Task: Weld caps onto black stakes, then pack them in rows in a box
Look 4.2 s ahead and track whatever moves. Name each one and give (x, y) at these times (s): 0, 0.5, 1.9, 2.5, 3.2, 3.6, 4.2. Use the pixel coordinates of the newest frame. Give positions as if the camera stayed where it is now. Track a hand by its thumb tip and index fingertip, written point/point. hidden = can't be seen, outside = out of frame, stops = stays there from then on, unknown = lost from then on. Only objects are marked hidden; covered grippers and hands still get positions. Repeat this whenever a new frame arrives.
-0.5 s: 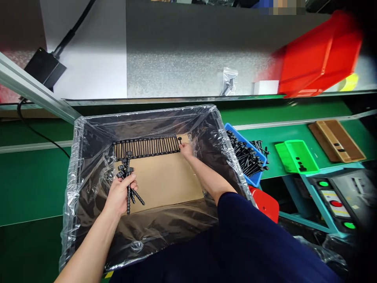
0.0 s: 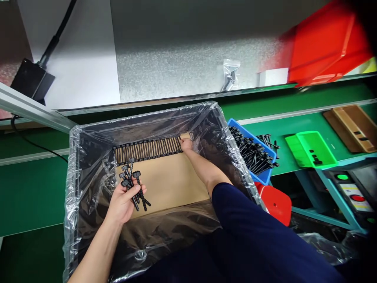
small bunch of black capped stakes: (132, 182) (129, 185) (130, 187) (132, 187) (124, 185) (125, 188) (130, 185)
black capped stake: hidden hidden hidden hidden (144, 182) (186, 142) (186, 142)
left hand: (141, 185)/(136, 181) (140, 184)/(132, 180) (138, 184)/(136, 180) (141, 185)/(136, 184) (138, 182)/(133, 185) (132, 183)/(134, 184) (138, 183)/(139, 182)
right hand: (181, 141)/(180, 142) (152, 163)/(152, 165) (185, 146)/(185, 145) (185, 146)/(184, 145) (141, 186)/(144, 184) (189, 145)/(187, 145) (187, 142)/(186, 142)

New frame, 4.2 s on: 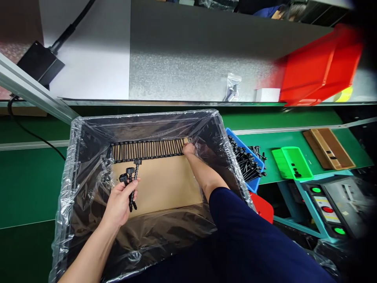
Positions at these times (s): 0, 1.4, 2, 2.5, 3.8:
small bunch of black capped stakes: (131, 182) (131, 190) (134, 189) (130, 191) hidden
black capped stake: hidden hidden hidden (140, 186) (189, 143)

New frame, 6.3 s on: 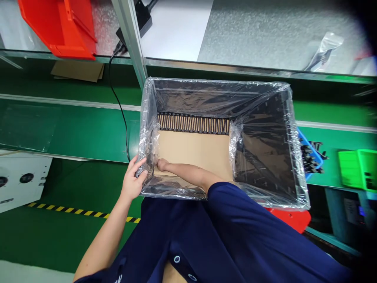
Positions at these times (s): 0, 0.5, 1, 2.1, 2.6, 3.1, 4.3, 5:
large bunch of black capped stakes: hidden hidden (305, 135) (285, 129) hidden hidden (175, 131) (155, 123)
left hand: (147, 171)/(145, 160) (140, 168)/(132, 155) (184, 155)/(177, 154) unknown

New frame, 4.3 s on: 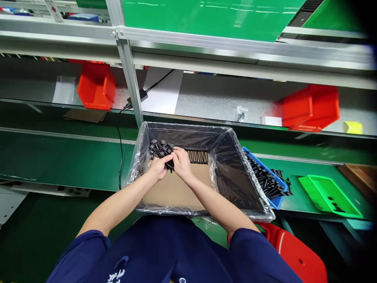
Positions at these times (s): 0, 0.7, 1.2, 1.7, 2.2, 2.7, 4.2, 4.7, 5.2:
large bunch of black capped stakes: (162, 153) (149, 147) (149, 148) (152, 148) (152, 148) (156, 152) (157, 151) (158, 153) (161, 153)
black capped stake: hidden (177, 163) (159, 188) (148, 195) (146, 194) (148, 190) stops
black capped stake: hidden hidden hidden hidden hidden (163, 151) hidden (149, 188) (149, 188)
left hand: (174, 156)/(171, 151) (159, 148)/(156, 148) (160, 149)/(156, 148) (163, 150)/(159, 150) (163, 150)/(159, 150) (166, 156)/(162, 154) (164, 157)/(162, 156) (166, 160)/(164, 156) (168, 160)/(167, 158)
right hand: (173, 154)/(169, 154) (172, 157)/(177, 160) (160, 191)/(159, 194) (150, 201)/(148, 201) (150, 199)/(145, 198) (161, 155)/(162, 158) unknown

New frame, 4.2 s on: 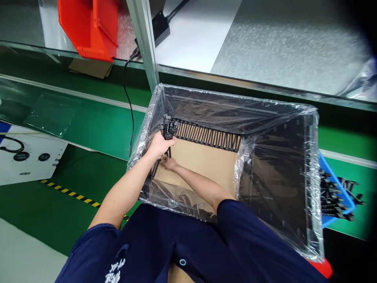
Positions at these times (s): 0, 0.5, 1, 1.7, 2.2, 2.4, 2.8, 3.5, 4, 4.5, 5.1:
large bunch of black capped stakes: (168, 131) (170, 134) (174, 135) (166, 133) (161, 126) (161, 126) (163, 127) (167, 132) (163, 128) (164, 129) (166, 130)
black capped stake: hidden hidden hidden (174, 136) (171, 161) (166, 167) (158, 169) stops
black capped stake: hidden hidden hidden hidden hidden hidden hidden (175, 133) (166, 171) (161, 170) (159, 170)
left hand: (177, 141)/(174, 138) (179, 144)/(177, 137) (181, 146)/(181, 142) (174, 139)/(173, 136) (171, 133)/(167, 132) (171, 134)/(168, 133) (172, 135)/(168, 133) (177, 139)/(174, 138) (170, 135)/(168, 134) (171, 136)/(168, 134) (174, 137)/(171, 137)

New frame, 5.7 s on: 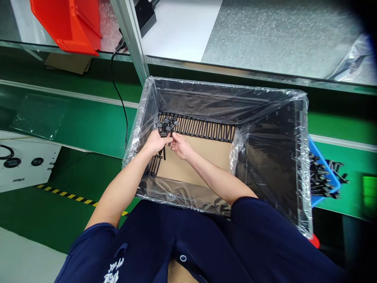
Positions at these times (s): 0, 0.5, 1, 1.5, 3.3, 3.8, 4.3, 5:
black capped stake: (173, 130) (172, 161) (160, 167) stops
black capped stake: hidden hidden hidden hidden (175, 131) (173, 154) (167, 169) (165, 168)
right hand: (171, 132)/(170, 136) (173, 161)/(171, 163) (160, 169)/(161, 170) (169, 151)/(166, 151) (172, 133)/(169, 138) (175, 154)/(175, 155) (168, 169)/(167, 170) (171, 145)/(168, 147)

